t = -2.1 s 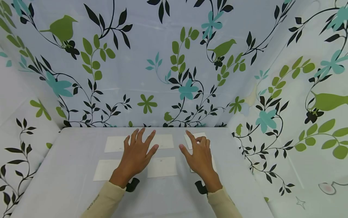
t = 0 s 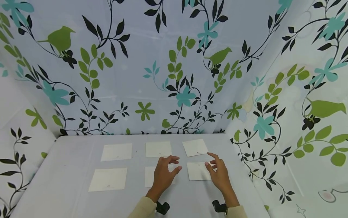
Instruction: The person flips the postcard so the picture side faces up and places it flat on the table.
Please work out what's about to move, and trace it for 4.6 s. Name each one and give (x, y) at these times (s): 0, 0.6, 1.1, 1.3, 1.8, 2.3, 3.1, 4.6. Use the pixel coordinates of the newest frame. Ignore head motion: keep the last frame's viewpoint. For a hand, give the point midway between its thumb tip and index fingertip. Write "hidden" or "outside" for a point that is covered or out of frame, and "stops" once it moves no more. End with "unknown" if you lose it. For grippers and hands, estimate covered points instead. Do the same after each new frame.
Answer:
blue-bordered postcard with four large characters: (200, 171) (200, 171) (200, 171) (200, 171) (200, 171) (201, 171) (203, 168) (204, 164)
left hand: (178, 163) (184, 167) (186, 169) (186, 169) (187, 171) (188, 172) (186, 167) (187, 165)
right hand: (203, 158) (206, 161) (208, 164) (208, 165) (207, 167) (210, 168) (213, 167) (215, 165)

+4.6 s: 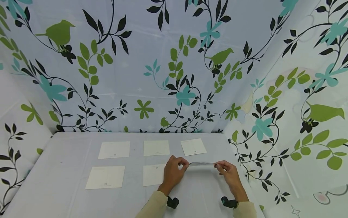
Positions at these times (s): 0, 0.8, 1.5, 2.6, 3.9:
left hand: (185, 164) (184, 164) (185, 166) (184, 170) (185, 173)

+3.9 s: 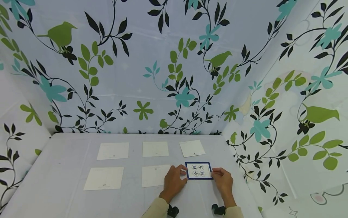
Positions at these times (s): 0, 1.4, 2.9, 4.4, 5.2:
left hand: (184, 174) (167, 170) (140, 174) stops
right hand: (210, 171) (193, 167) (173, 172) (169, 173) (170, 172)

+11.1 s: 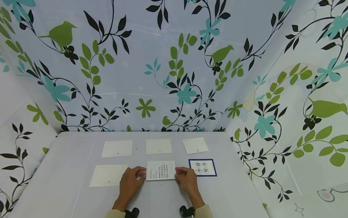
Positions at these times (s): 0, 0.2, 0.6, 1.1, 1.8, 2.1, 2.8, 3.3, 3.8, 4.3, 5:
left hand: (143, 173) (143, 173) (141, 173) (139, 172) (131, 170) (128, 170) (120, 171) (115, 171) (107, 172) (100, 173) (94, 173)
right hand: (172, 172) (172, 172) (173, 171) (169, 170) (160, 169) (156, 169) (149, 171) (143, 170) (138, 172) (132, 175) (126, 176)

